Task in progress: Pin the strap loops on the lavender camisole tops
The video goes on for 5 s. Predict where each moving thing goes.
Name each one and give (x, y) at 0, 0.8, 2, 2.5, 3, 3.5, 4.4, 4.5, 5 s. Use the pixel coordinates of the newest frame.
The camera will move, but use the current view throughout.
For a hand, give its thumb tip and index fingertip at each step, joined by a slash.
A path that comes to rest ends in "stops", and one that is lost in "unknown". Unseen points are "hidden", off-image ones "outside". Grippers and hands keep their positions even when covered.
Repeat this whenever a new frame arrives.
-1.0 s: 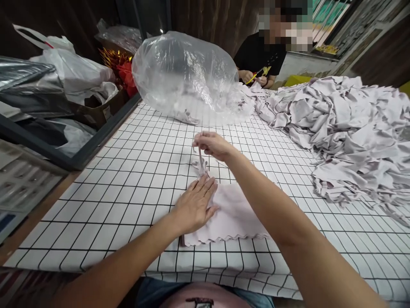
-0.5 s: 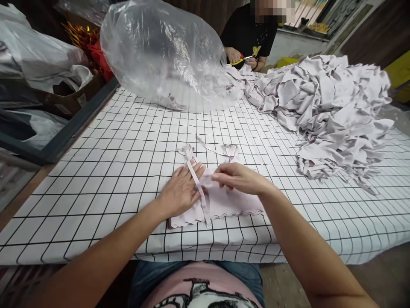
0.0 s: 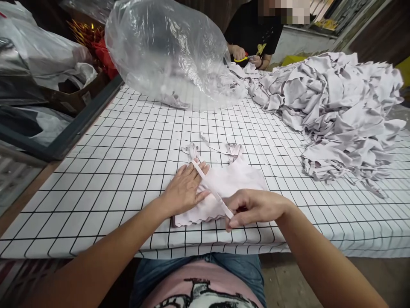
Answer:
stack of lavender camisole tops: (221, 190) (218, 191) (217, 193) (215, 194) (215, 196) (215, 197) (214, 194) stops
left hand: (210, 191)/(209, 167) (204, 169)/(204, 171) (202, 180)/(200, 179) (200, 180)/(199, 184) (201, 180)/(199, 183) (201, 180)/(200, 182) (204, 176)/(206, 180) (203, 177)/(205, 181) (205, 177)/(201, 182)
right hand: (234, 227)/(231, 230) (207, 165)/(207, 170) (207, 172)/(207, 175) (204, 175)/(205, 178) (203, 176)/(205, 179) (206, 175)/(207, 180) (205, 162)/(213, 176) (200, 166)/(211, 174) (188, 136)/(189, 143)

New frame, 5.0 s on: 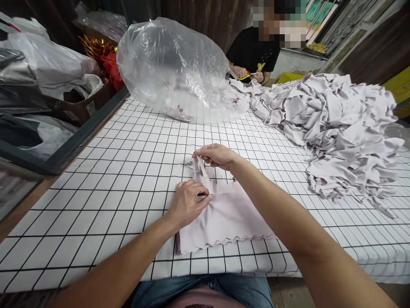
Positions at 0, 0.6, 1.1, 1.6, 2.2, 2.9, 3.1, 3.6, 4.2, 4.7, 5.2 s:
stack of lavender camisole tops: (224, 214) (231, 209) (234, 206) (229, 209) (225, 207) (229, 206) (231, 207) (236, 210) (237, 209) (235, 213) (233, 216)
left hand: (212, 196)/(208, 201) (238, 206)/(235, 184) (259, 213)/(262, 194) (259, 213)/(256, 194) (259, 212)/(259, 194) (258, 211)/(259, 193) (258, 209)/(262, 194) (258, 183)/(257, 181) (248, 174)/(247, 179) (246, 180)/(248, 184) (246, 189)/(243, 189)
right hand: (195, 152)/(195, 159) (235, 172)/(242, 168) (317, 203)/(274, 177) (292, 200)/(278, 200) (274, 199)/(273, 204) (319, 234)/(304, 235) (301, 173)/(292, 172) (259, 160)/(260, 165) (263, 159)/(262, 156) (252, 181)/(249, 180) (253, 185)/(247, 184)

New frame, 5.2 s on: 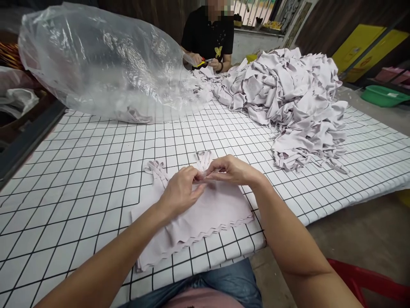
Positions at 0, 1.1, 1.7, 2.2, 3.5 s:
left hand: (206, 184)/(204, 184) (206, 189)/(202, 197) (206, 190)/(204, 196) (207, 189)/(207, 196) (211, 187)/(206, 188)
right hand: (210, 178)/(207, 179) (207, 186)/(207, 189) (208, 187)/(207, 189) (212, 185)/(212, 190) (200, 150)/(209, 150)

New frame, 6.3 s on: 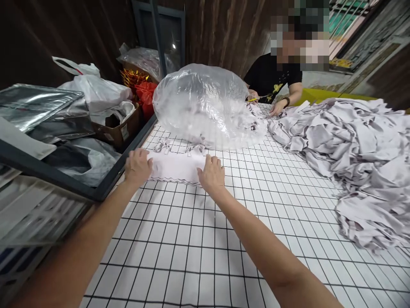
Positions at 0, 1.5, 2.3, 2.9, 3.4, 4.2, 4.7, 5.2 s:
lavender camisole top: hidden (301, 219) (238, 220) (255, 233) (256, 239) (269, 196) (260, 200) (239, 226)
lavender camisole top: hidden (369, 235) (350, 235) (356, 232) stops
left hand: (152, 160)/(151, 155) (234, 201)/(234, 191) (217, 201)/(218, 202) (227, 214)/(226, 207) (251, 207)/(243, 204) (230, 174)/(236, 183) (227, 190)/(222, 192) (201, 204)/(196, 203)
right hand: (199, 169)/(204, 158) (271, 233)/(269, 224) (311, 221)/(303, 203) (296, 216)/(287, 208) (269, 216)/(267, 205) (302, 181)/(293, 178) (295, 184)/(290, 182) (264, 214)/(257, 210)

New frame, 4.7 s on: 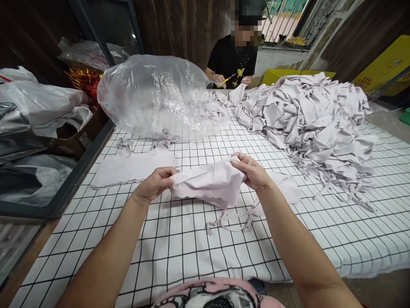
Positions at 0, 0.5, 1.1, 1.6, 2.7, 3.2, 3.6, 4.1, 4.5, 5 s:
lavender camisole top: (208, 182) (198, 209) (200, 209) (199, 192) (214, 140) (214, 165) (213, 138) (208, 201) (206, 205) (207, 205)
lavender camisole top: (285, 190) (285, 190) (285, 190) (285, 190) (285, 190) (285, 190) (285, 190) (285, 190) (284, 187) (293, 182)
left hand: (177, 180)/(175, 182) (163, 198)/(160, 198) (198, 184)/(195, 187) (187, 158)/(178, 159) (147, 114)/(145, 115) (152, 149)/(150, 153) (154, 118)/(158, 120) (168, 209)/(170, 214) (160, 232)/(169, 231) (224, 198)/(234, 198)
right hand: (234, 162)/(234, 161) (215, 193)/(211, 192) (207, 189)/(205, 183) (218, 204)/(211, 199) (277, 118)/(287, 113) (272, 159)/(272, 159) (253, 122)/(257, 117) (248, 213)/(245, 210) (299, 203)/(298, 204) (236, 171)/(228, 172)

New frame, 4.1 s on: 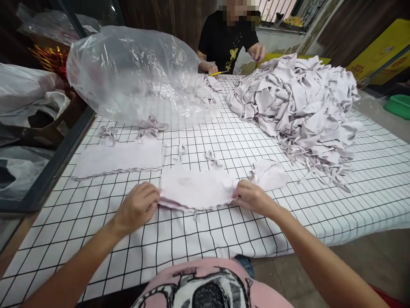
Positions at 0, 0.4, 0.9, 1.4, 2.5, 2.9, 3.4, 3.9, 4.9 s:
lavender camisole top: (269, 175) (271, 172) (275, 163) stops
left hand: (155, 197)/(158, 202) (148, 220)/(157, 218) (213, 184)/(222, 184) (221, 180)/(229, 175) (217, 177)/(227, 174) (216, 177)/(227, 170) (218, 177)/(227, 166) (219, 177)/(226, 161) (214, 180)/(213, 181)
right hand: (235, 198)/(233, 195) (284, 187)/(284, 188) (225, 159)/(217, 159) (231, 162)/(229, 165) (231, 172)/(233, 179) (262, 198)/(256, 202) (251, 176)/(247, 175) (238, 174)/(236, 175) (216, 177)/(215, 178)

